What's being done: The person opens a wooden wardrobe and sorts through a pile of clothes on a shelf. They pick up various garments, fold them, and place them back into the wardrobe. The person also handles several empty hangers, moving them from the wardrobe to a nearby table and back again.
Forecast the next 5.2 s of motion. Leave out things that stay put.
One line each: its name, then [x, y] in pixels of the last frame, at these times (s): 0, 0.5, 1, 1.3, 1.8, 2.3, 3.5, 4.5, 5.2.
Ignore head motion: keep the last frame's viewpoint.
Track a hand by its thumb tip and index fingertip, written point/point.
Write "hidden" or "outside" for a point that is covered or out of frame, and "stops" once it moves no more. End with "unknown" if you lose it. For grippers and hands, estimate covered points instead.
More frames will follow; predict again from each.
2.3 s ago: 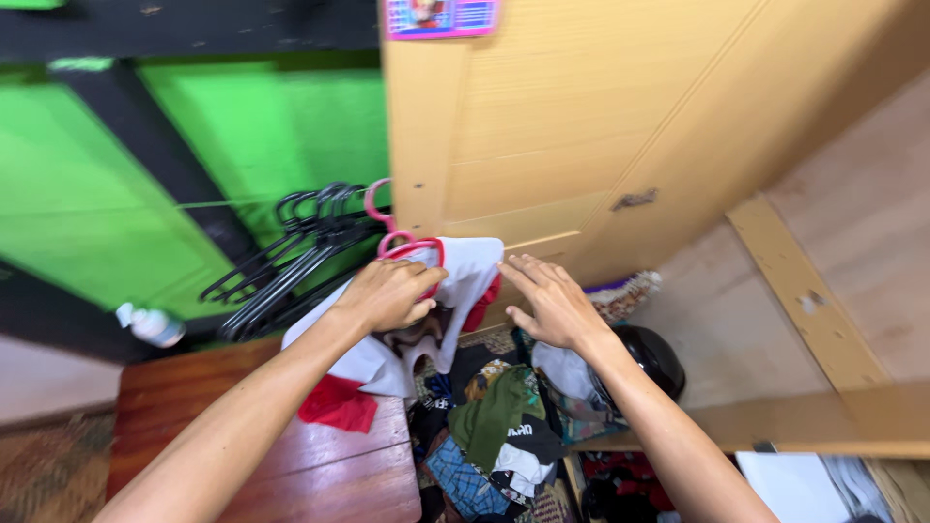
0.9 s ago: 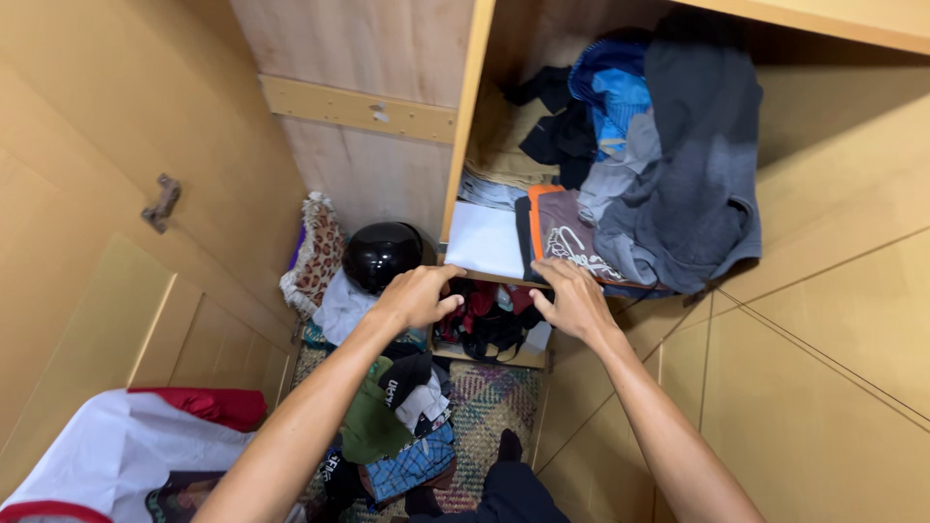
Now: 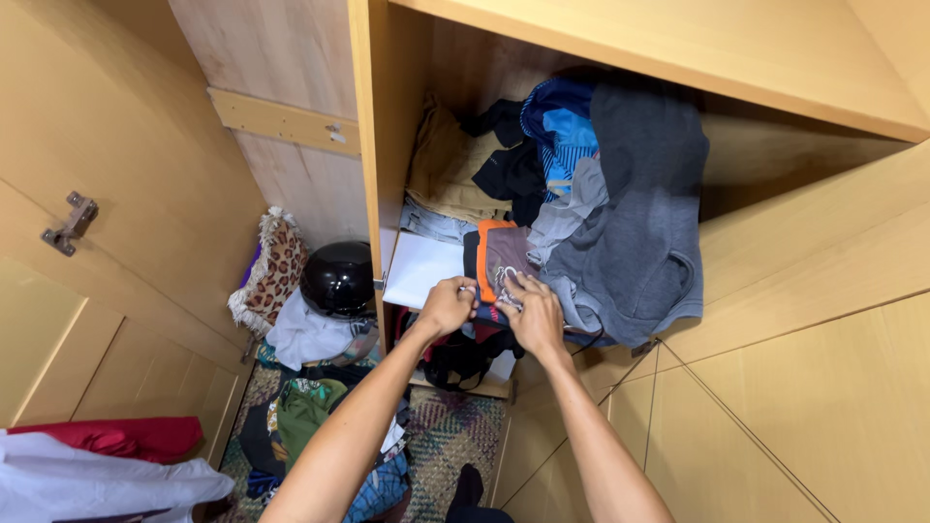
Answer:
folded mauve and orange shirts: [503, 264] [512, 257] [512, 259] [515, 272] [497, 282] [469, 289] [351, 394] [395, 442] [395, 442]
left hand: [471, 291]/[475, 287] [483, 249]/[486, 284] [519, 258]/[517, 268] [521, 265]/[526, 263] [492, 274]/[501, 260] [449, 281]/[459, 265] [343, 392]/[324, 372] [385, 359]/[380, 338] [517, 283]/[509, 256]
right hand: [497, 305]/[508, 279] [526, 291]/[534, 269] [523, 297]/[526, 273] [551, 278]/[576, 247] [535, 285]/[561, 243] [516, 296]/[539, 251] [368, 378]/[367, 335] [423, 348]/[420, 316] [603, 234]/[695, 209]

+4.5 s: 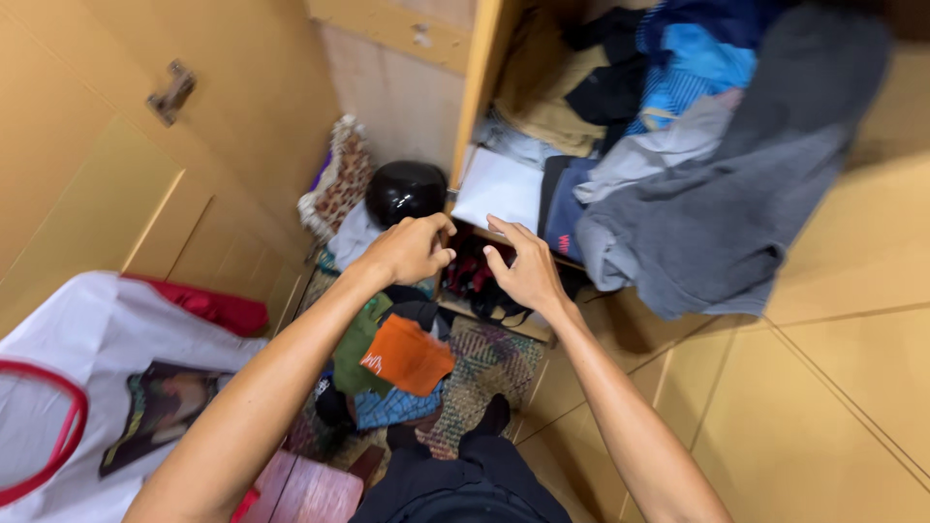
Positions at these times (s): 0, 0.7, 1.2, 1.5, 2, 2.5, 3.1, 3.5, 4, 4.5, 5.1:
bundle of gray sweatshirt and blue jersey: [719, 167] [702, 148] [696, 152] [680, 140] [651, 138] [642, 133] [623, 144] [602, 181] [589, 208] [576, 227] [500, 248]
left hand: [449, 254]/[447, 233] [601, 199]/[598, 169] [670, 158]/[643, 96] [762, 89]/[697, 44] [694, 72]/[651, 46] [678, 61]/[626, 47] [639, 65]/[592, 61] [616, 103]/[565, 94] [588, 161]/[553, 141] [590, 192]/[557, 153] [492, 260]/[477, 188]
right hand: [490, 251]/[491, 218] [718, 156]/[854, 138] [745, 154]/[808, 130] [667, 184]/[714, 154] [752, 125]/[803, 86] [727, 67]/[816, 29] [723, 65]/[734, 49] [688, 136]/[689, 120] [677, 177]/[695, 164] [618, 210]/[633, 170] [521, 278]/[526, 273]

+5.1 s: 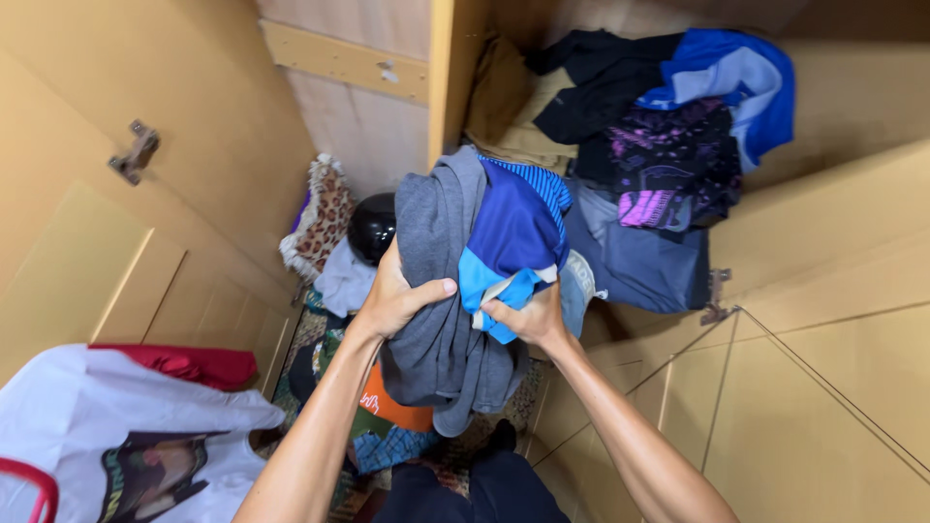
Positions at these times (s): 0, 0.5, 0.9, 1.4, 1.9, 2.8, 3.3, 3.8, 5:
bundle of gray sweatshirt and blue jersey: [472, 276] [401, 298] [361, 312] [365, 338] [367, 355] [375, 385] stops
left hand: [450, 287]/[433, 215] [340, 324]/[318, 251] [289, 328]/[272, 279] [320, 351]/[310, 331] [333, 379]/[319, 370] [338, 324]/[335, 286] [466, 278]/[466, 242] [533, 212]/[517, 179] [712, 87]/[735, 55]
right hand: [486, 304]/[491, 298] [386, 337]/[397, 329] [350, 346]/[357, 333] [365, 354]/[370, 309] [377, 367]/[372, 330] [404, 339]/[389, 294] [529, 299]/[536, 251] [546, 301]/[561, 247] [650, 242]/[667, 214]

